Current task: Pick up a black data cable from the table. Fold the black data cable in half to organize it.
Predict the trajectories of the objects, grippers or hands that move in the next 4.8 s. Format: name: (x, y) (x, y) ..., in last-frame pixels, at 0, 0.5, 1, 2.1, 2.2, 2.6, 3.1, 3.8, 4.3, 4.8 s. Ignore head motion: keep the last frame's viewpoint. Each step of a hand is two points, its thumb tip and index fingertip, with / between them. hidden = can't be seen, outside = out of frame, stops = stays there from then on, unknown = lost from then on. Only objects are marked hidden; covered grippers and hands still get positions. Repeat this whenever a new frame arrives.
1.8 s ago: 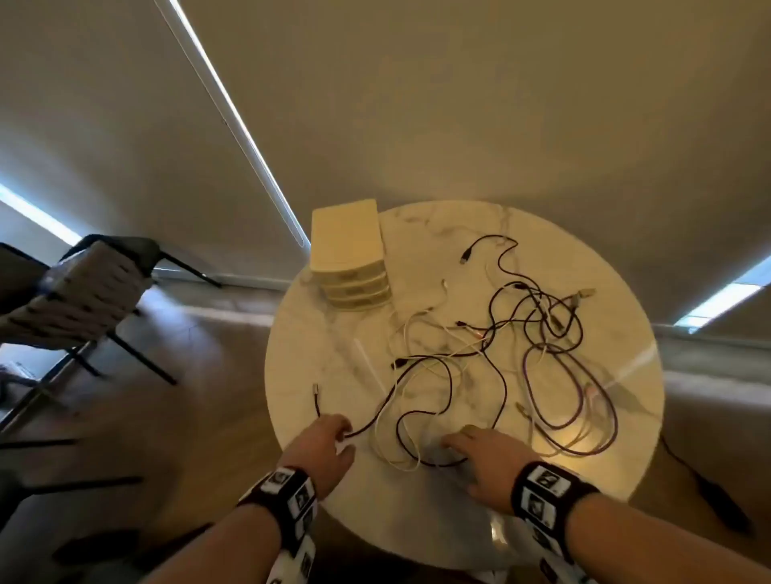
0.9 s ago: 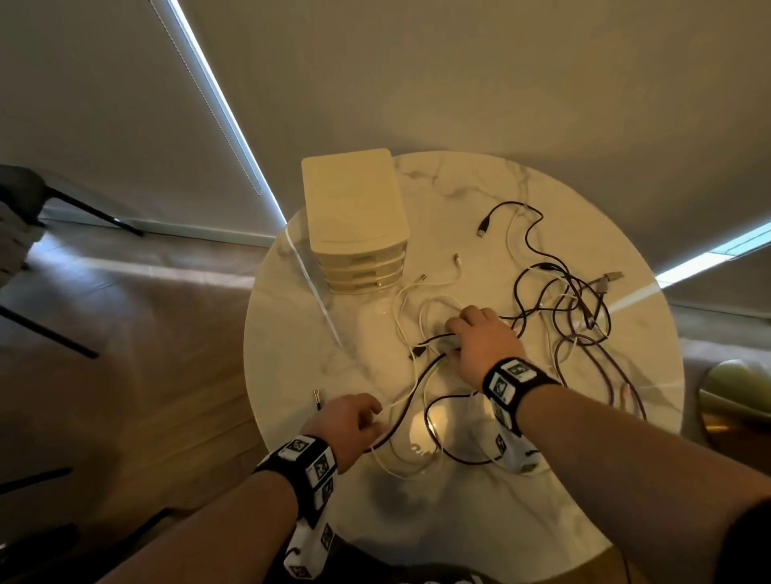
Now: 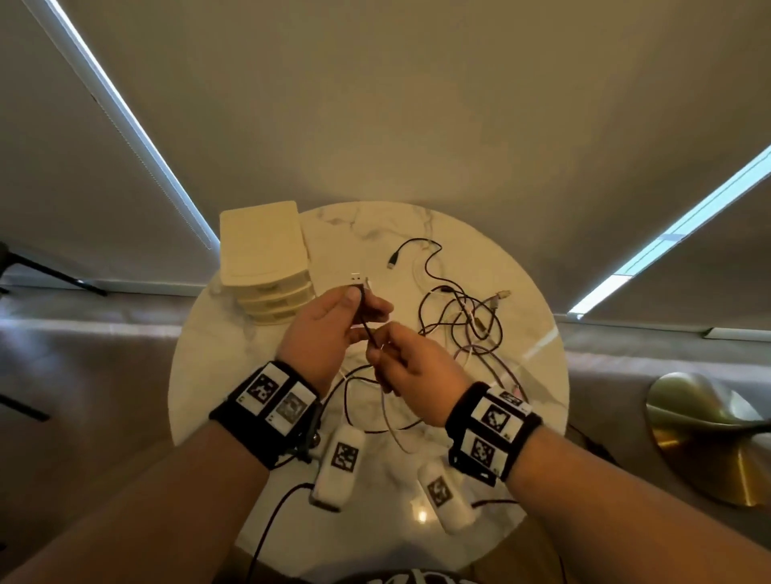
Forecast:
black data cable: (367, 331) (351, 335) (366, 252) (348, 314) (377, 315) (488, 293) (458, 316) (461, 408) (464, 395) (488, 395)
white data cable: (388, 415) (384, 400) stops
left hand: (347, 290)/(374, 306) (161, 207)/(188, 222) (369, 241)/(367, 259) (376, 234)/(389, 229) (400, 246)/(413, 235) (421, 271)/(424, 281) (381, 306)/(378, 312) (474, 354)/(466, 351) (484, 367)/(472, 367) (481, 338)/(498, 356)
right hand: (370, 350)/(373, 356) (442, 406)/(434, 421) (364, 292)/(357, 307) (435, 209)/(407, 225) (449, 210)/(427, 237) (541, 215)/(509, 253) (549, 260)/(522, 270) (496, 415)/(496, 360) (499, 429)/(503, 366) (519, 408)/(524, 375)

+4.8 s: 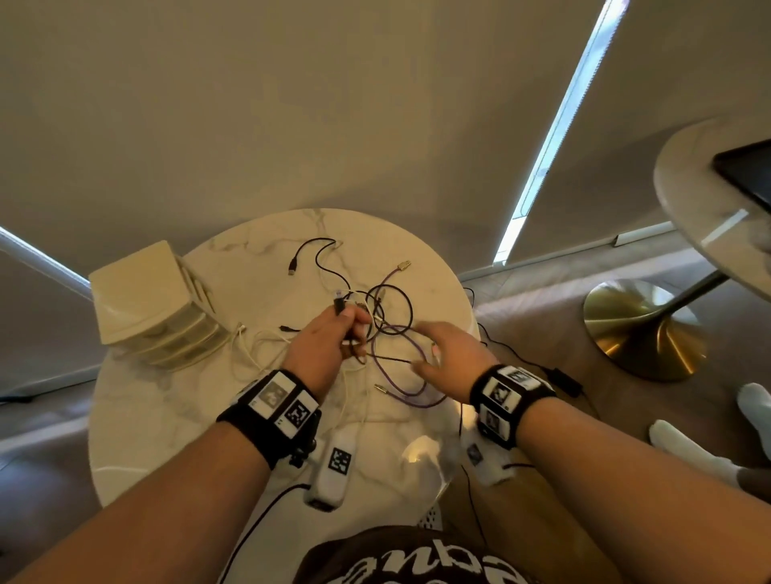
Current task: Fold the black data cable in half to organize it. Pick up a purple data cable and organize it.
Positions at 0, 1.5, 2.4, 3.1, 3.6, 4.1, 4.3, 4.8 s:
black data cable: (392, 359) (349, 405) (321, 455) (310, 435) (308, 418) (304, 422) (297, 420) (297, 443)
purple data cable: (407, 371) (384, 330) (307, 308) (296, 356) (267, 326) (266, 326) (269, 364) (298, 400)
left hand: (348, 309)/(369, 320) (281, 345)/(280, 353) (273, 366)/(275, 382) (255, 309)/(261, 319) (214, 284)/(228, 280) (200, 307)/(209, 299) (225, 310)/(230, 302) (284, 331)/(278, 306)
right hand: (412, 360)/(413, 329) (378, 368)/(384, 369) (372, 229)/(357, 233) (305, 300)/(309, 325) (311, 350)/(318, 368) (275, 315)/(284, 332) (253, 313)/(243, 290) (258, 307)/(283, 321)

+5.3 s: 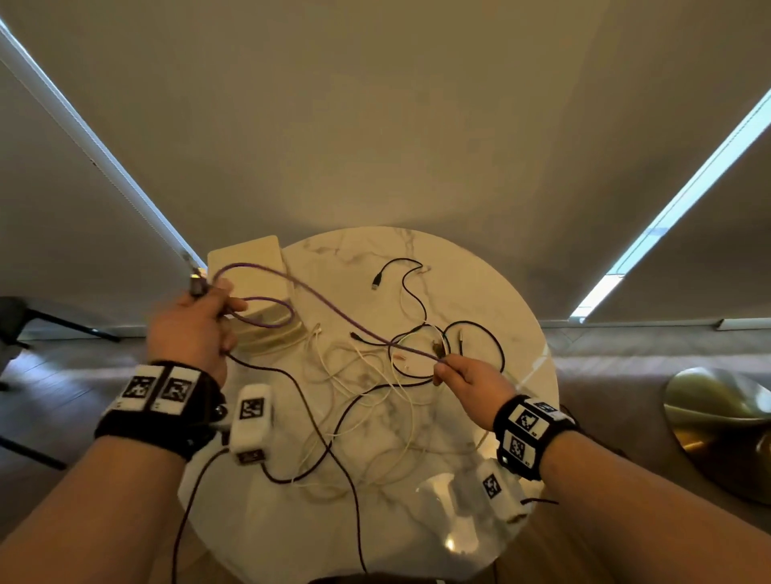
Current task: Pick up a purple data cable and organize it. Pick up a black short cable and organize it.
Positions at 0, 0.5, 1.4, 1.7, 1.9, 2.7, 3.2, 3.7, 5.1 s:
black data cable: (325, 443) (380, 472) (402, 486) (406, 479) (396, 483) (414, 475) (440, 323) (500, 267) (442, 354)
purple data cable: (331, 306) (387, 350) (414, 414) (412, 435) (407, 432) (376, 355) (400, 407) (501, 280) (440, 350)
left hand: (224, 283)/(227, 293) (367, 341)/(365, 341) (342, 353)/(364, 369) (378, 339)/(392, 335) (385, 346)/(388, 335) (336, 279)/(348, 284) (436, 339)/(419, 322) (433, 257)/(436, 270) (437, 334)/(452, 311)
right hand: (436, 365)/(436, 385) (391, 371)/(402, 384) (439, 329)/(427, 322) (404, 322)/(391, 341) (412, 319)/(385, 313) (373, 382)/(367, 398) (425, 324)/(438, 340) (528, 328)/(520, 340) (443, 357)/(432, 369)

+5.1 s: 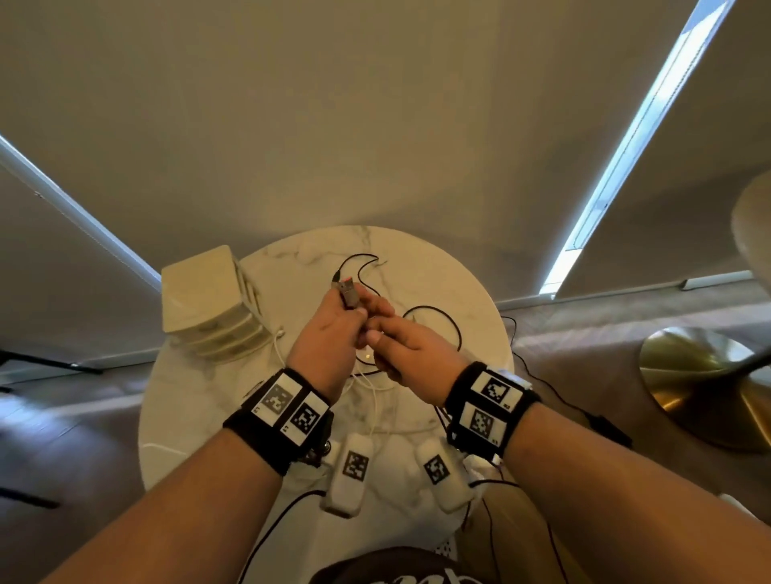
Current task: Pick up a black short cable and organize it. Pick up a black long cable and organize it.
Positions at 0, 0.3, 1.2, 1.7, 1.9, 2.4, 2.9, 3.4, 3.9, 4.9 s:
black data cable: (367, 331) (359, 323) (311, 307) (331, 320) (345, 325) (349, 347) (362, 371) (350, 355) (379, 375) (314, 376)
purple data cable: (365, 328) (359, 323) (339, 310) (330, 306) (336, 317) (349, 347) (352, 368) (341, 353) (365, 371) (318, 384)
short black cable: (364, 275) (364, 275) (364, 275) (364, 275) (364, 275) (364, 275) (364, 275) (351, 273) (333, 282) (320, 355)
left hand: (359, 312)/(370, 290) (342, 307)/(361, 292) (270, 280)/(265, 262) (328, 302)/(320, 282) (326, 302)/(348, 301) (221, 278)/(225, 293) (241, 305)/(241, 320) (256, 309)/(256, 318) (263, 330)/(267, 337) (273, 342)/(268, 340)
right hand: (370, 334)/(363, 347) (370, 330)/(361, 347) (343, 311)/(340, 332) (335, 297)/(324, 317) (333, 303)/(337, 337) (414, 366)/(432, 383) (354, 306)/(356, 307) (338, 287)/(357, 276) (331, 270)/(332, 291) (338, 373)/(320, 349)

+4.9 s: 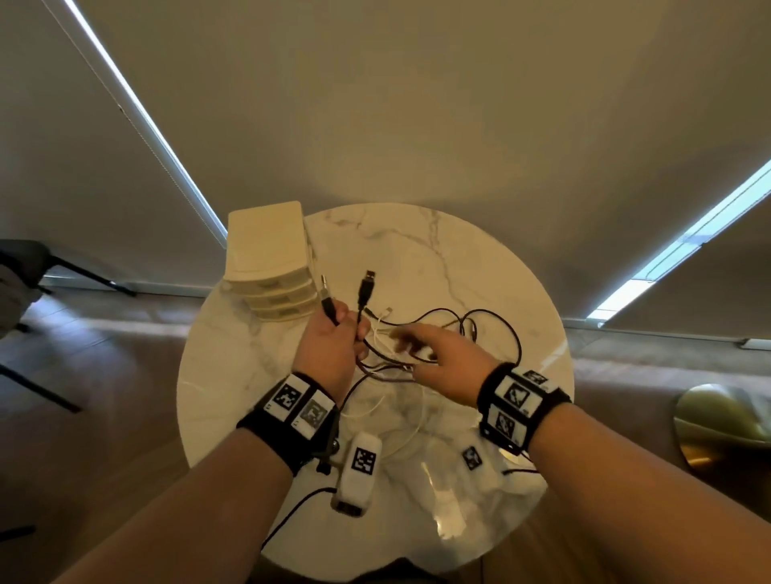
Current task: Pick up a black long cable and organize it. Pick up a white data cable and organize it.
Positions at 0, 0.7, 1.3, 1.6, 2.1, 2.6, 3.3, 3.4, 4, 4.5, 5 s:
black data cable: (385, 367) (386, 346) (385, 346) (396, 354) (436, 448) (425, 445) (438, 440) (440, 445) (440, 463) (462, 473) (451, 484)
purple data cable: (388, 377) (388, 354) (388, 352) (406, 364) (399, 427) (406, 424) (426, 419) (424, 425) (429, 441) (457, 478) (451, 487)
short black cable: (404, 349) (408, 360) (408, 370) (415, 360) (392, 344) (388, 286) (390, 275) (398, 278) (443, 317) (470, 367) (491, 409)
left hand: (347, 320)/(347, 319) (366, 298)/(393, 309) (371, 292)/(403, 336) (366, 276)/(381, 305) (368, 328)/(351, 330) (299, 287)/(304, 304) (371, 280)/(385, 279) (383, 285)/(397, 288) (357, 277)/(367, 286) (458, 347)/(460, 351) (422, 333)/(421, 361)
right hand: (409, 370)/(391, 338) (390, 279)/(383, 280) (388, 296)/(371, 271) (389, 296)/(381, 278) (396, 344)/(431, 360) (443, 300)/(441, 318) (381, 297)/(391, 325) (385, 310)/(397, 331) (494, 279)/(480, 290) (473, 328)/(489, 335) (562, 473)/(575, 478)

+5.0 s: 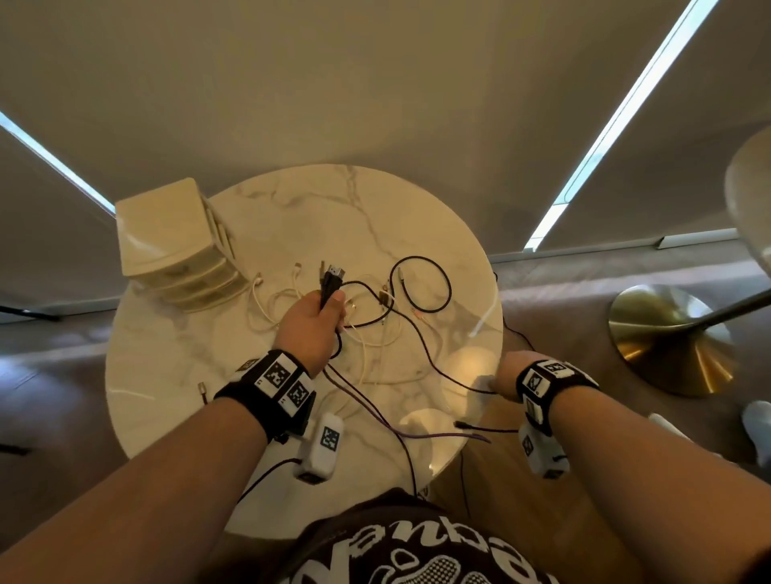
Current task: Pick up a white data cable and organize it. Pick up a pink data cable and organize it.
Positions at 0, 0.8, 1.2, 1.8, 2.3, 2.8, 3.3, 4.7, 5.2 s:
black data cable: (385, 421) (366, 301) (381, 306) (368, 320) (371, 336) (330, 320) (327, 362) (343, 386) (323, 376)
purple data cable: (385, 424) (366, 301) (381, 306) (374, 324) (375, 336) (330, 320) (327, 362) (349, 384) (328, 369)
short black cable: (424, 347) (366, 301) (381, 306) (368, 316) (365, 328) (330, 320) (327, 362) (347, 374) (328, 369)
long black cable: (379, 318) (379, 318) (379, 318) (379, 318) (379, 318) (379, 318) (379, 318) (335, 320) (354, 291)
left hand: (334, 287)/(340, 314) (287, 220)/(296, 236) (230, 219)/(248, 232) (331, 263)/(350, 271) (341, 277)/(350, 286) (252, 237)/(249, 261) (222, 304)/(221, 332) (257, 305)/(275, 305) (271, 284)/(283, 293)
right hand: (496, 388)/(508, 390) (395, 347)/(407, 371) (439, 349)/(460, 366) (325, 258)/(318, 198) (337, 261)/(319, 247) (347, 347)/(371, 367) (394, 359)/(417, 372) (366, 268)/(355, 260) (281, 314)/(290, 320)

